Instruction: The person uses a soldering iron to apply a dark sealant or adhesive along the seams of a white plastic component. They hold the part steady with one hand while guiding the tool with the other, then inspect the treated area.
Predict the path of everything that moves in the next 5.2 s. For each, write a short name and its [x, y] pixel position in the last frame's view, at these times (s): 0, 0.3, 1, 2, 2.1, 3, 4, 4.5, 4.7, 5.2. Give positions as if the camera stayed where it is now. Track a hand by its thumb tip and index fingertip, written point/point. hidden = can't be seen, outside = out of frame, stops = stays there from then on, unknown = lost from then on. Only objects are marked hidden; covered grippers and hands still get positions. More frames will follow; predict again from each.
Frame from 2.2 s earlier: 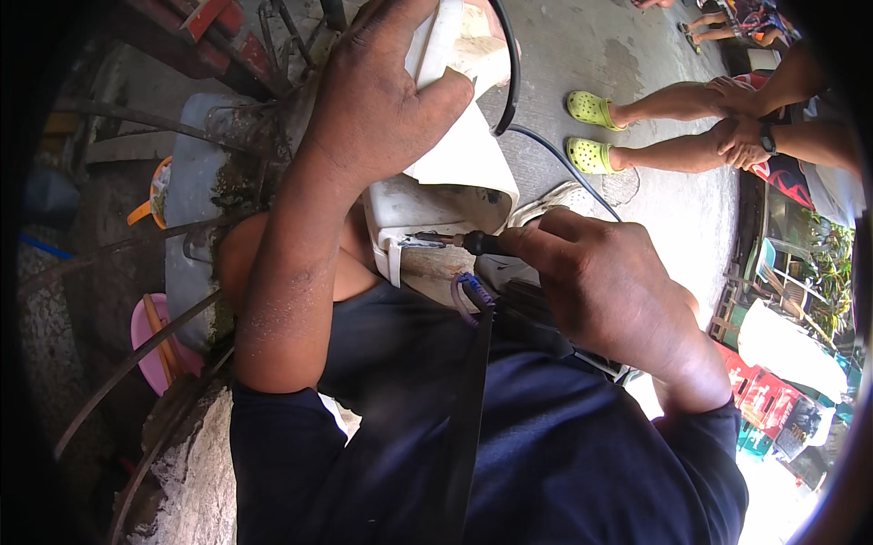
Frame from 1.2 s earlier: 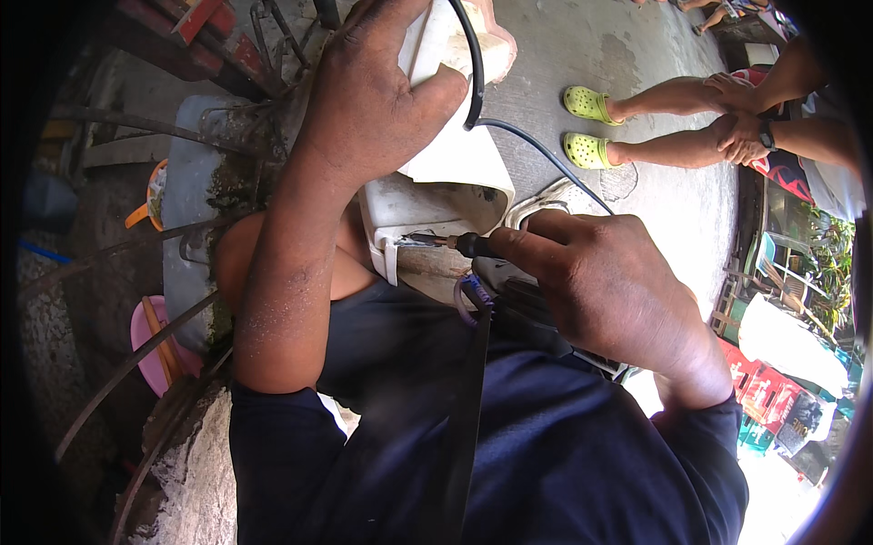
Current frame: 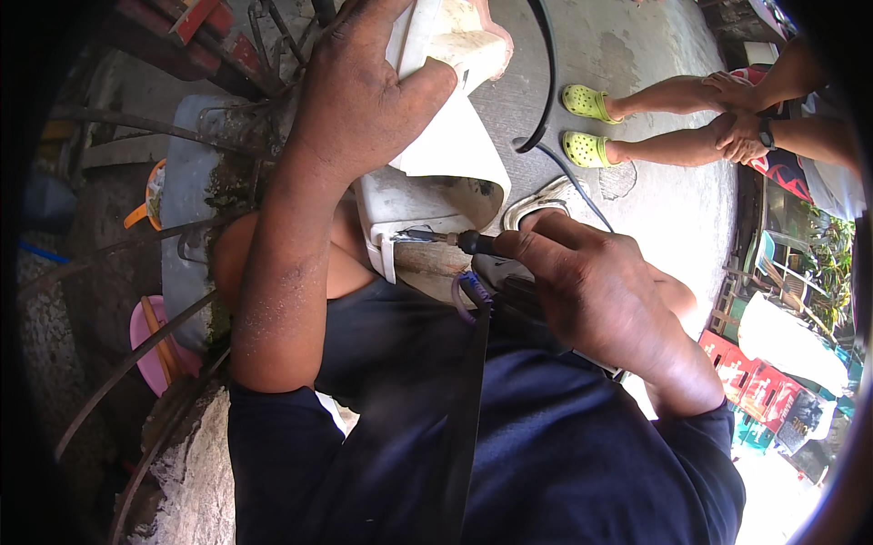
blue-handled soldering iron: [473, 243] [470, 238] [480, 237] [476, 233] [476, 232] [473, 229] [475, 221] [479, 220] [479, 225] [476, 231]
right hand: [538, 284]/[514, 245] [555, 263]/[510, 238] [556, 264]/[517, 232] [554, 248]/[515, 228] [553, 246]/[515, 226] [547, 242]/[510, 220] [547, 238]/[509, 215] [556, 240]/[517, 218] [558, 249]/[521, 223] [559, 253]/[515, 226]

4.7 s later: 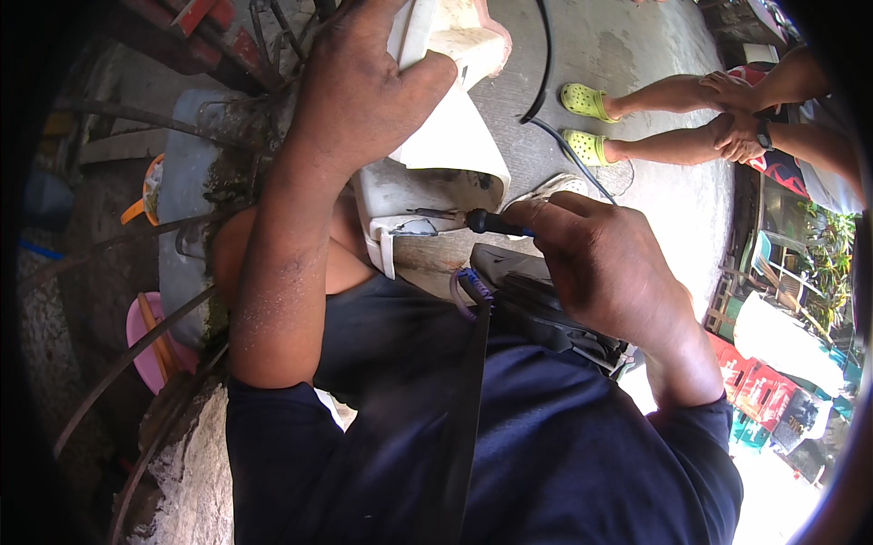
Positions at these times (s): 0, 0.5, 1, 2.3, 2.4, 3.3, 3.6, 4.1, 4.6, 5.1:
white plastic fairing panel: [443, 125] [443, 127] [442, 128] [435, 127] [434, 127] [414, 109] [391, 76] [346, 48] [355, 49] [441, 54]
blue-handled soldering iron: [480, 221] [477, 226] [469, 227] [473, 228] [474, 224] [486, 213] [465, 223] [464, 235] [443, 229] [522, 197]
left hand: [418, 53]/outside [426, 53]/outside [423, 52]/outside [413, 51]/outside [409, 51]/outside [379, 38]/outside [350, 8]/outside [249, 40]/outside [255, 14]/outside outside
right hand: [559, 245]/[522, 219] [559, 249]/[516, 222] [549, 253]/[507, 214] [554, 254]/[511, 224] [554, 248]/[512, 219] [543, 233]/[532, 214] [539, 236]/[505, 214] [536, 250]/[502, 229] [519, 246]/[485, 223] [585, 244]/[567, 208]

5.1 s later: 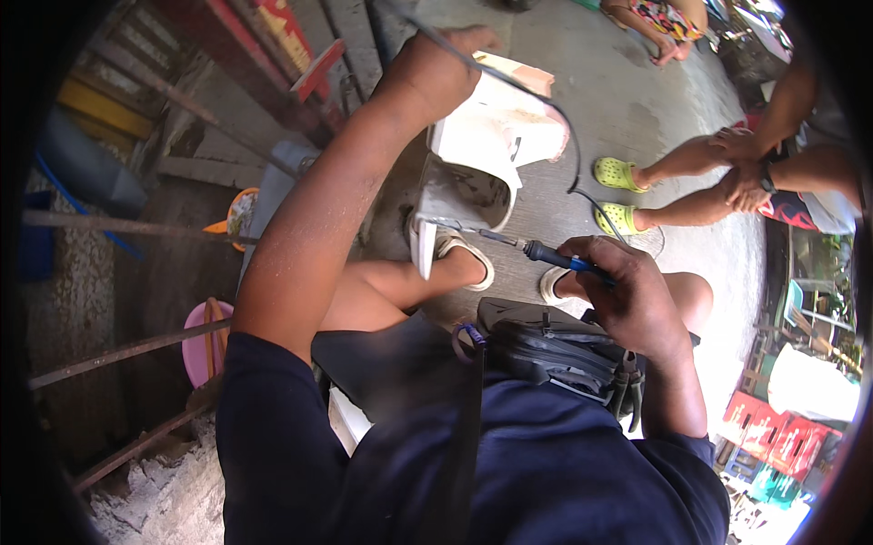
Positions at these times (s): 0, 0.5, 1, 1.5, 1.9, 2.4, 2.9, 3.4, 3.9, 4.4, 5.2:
white plastic fairing panel: [484, 143] [514, 164] [508, 164] [500, 159] [468, 144] [458, 147] [450, 156] stops
blue-handled soldering iron: [537, 251] [577, 297] [580, 304] [556, 293] [570, 281] [578, 261] [553, 235] [566, 235] [551, 247] [560, 226] [538, 226]
small metal hand tool: hidden hidden hidden hidden hidden hidden [352, 402] [398, 357] [452, 303] [507, 246] [506, 233]
left hand: [453, 64]/[475, 48] [457, 151]/[473, 132] [473, 154]/[476, 116] [477, 197]/[455, 139] [457, 193]/[448, 165] [444, 192]/[432, 164] [346, 400]/[342, 385] [382, 380]/[375, 376] [364, 375]/[361, 371] [525, 250]/[519, 248] [493, 235]/[494, 233]
right hand: [585, 286]/[569, 258] [614, 327]/[605, 301] [622, 339]/[609, 314] [603, 326]/[590, 298] [611, 312]/[602, 291] [625, 282]/[609, 262] [596, 227]/[575, 220] [604, 227]/[584, 223] [591, 242]/[576, 234] [594, 226]/[584, 217] [567, 236]/[558, 226]

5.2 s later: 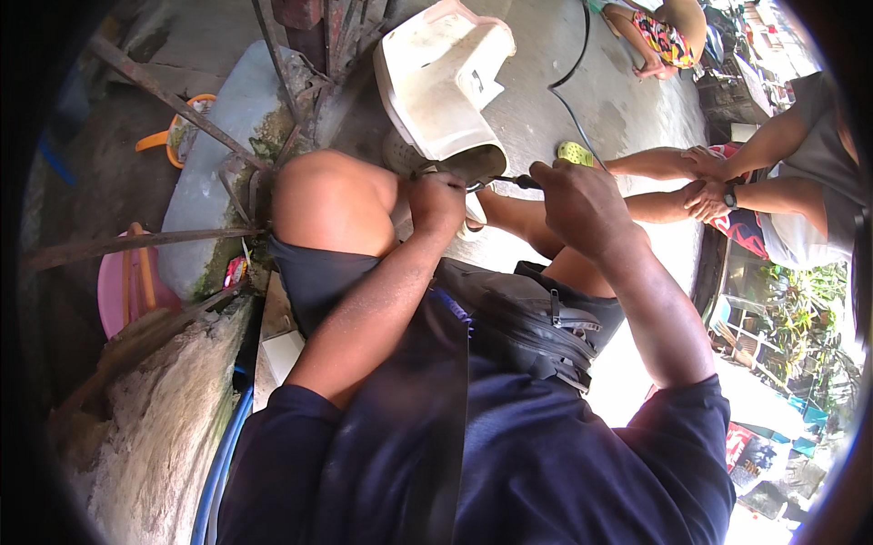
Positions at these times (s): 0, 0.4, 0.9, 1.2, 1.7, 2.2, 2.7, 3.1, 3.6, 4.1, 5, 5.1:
blue-handled soldering iron: [525, 181] [516, 183] [512, 182] [509, 183] [509, 184] [511, 184] [510, 184] [511, 185] [512, 187] [511, 189] stops
right hand: [554, 197]/[546, 186] [546, 193]/[534, 185] [537, 193]/[526, 183] [534, 189]/[525, 184] [538, 189]/[526, 183] [542, 204]/[525, 182] [540, 188]/[525, 184] [539, 196]/[526, 185] [543, 196]/[529, 187] [549, 201]/[529, 191] [539, 206]/[523, 192] [539, 206]/[523, 193]

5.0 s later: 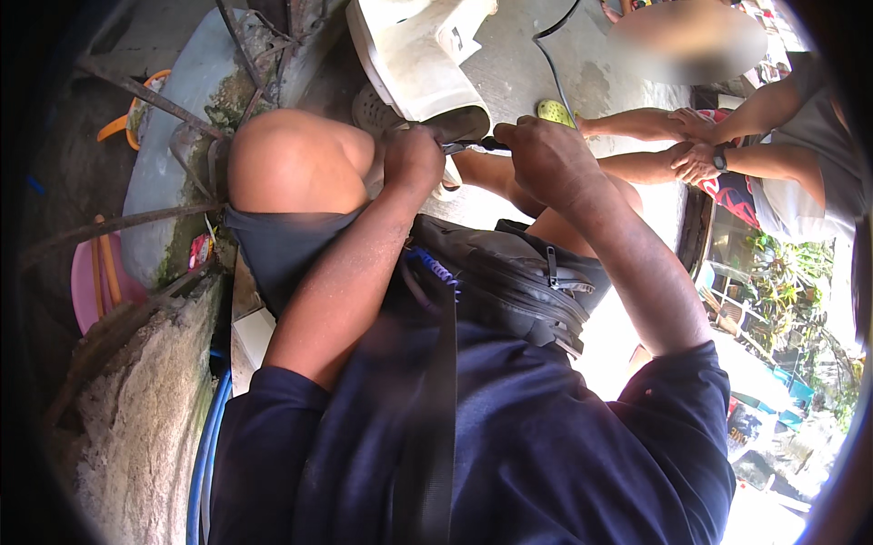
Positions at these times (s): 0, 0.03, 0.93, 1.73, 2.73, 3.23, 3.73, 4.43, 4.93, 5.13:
blue-handled soldering iron: [490, 143] [490, 143] [493, 139] [492, 142] [498, 136] [503, 130] [551, 121] [506, 145] stops
right hand: [521, 155]/[503, 141] [521, 154]/[503, 141] [530, 146]/[505, 140] [527, 160]/[507, 145] [532, 154]/[517, 136] [531, 142]/[522, 134] [568, 125]/[568, 125] [518, 141]/[518, 131] stops

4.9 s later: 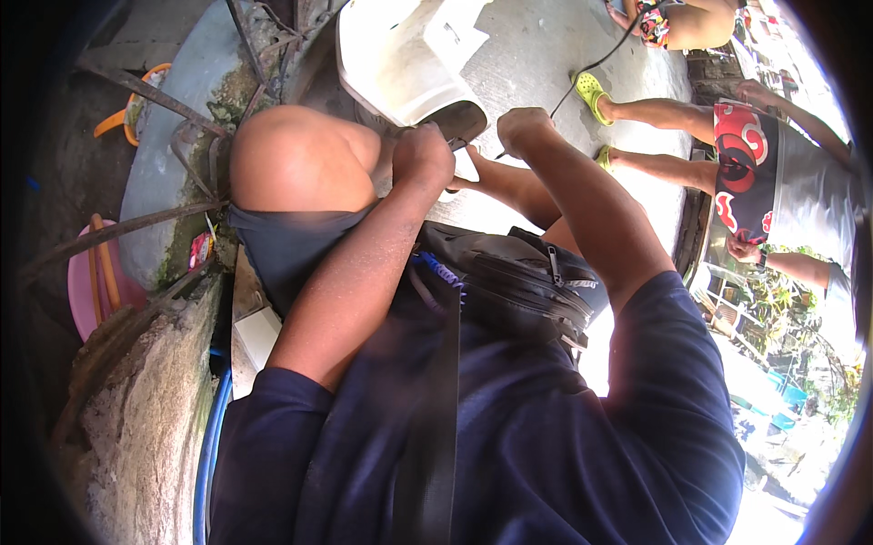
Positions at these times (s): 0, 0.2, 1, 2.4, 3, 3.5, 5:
blue-handled soldering iron: [505, 153] [505, 152] [504, 153] [511, 123] [533, 138] [491, 133] [487, 131]
right hand: [520, 146]/[518, 140] [519, 146]/[516, 138] [515, 145]/[514, 137] [525, 123]/[522, 118] [585, 142]/[568, 134] [519, 142]/[519, 144] [511, 134]/[515, 137]

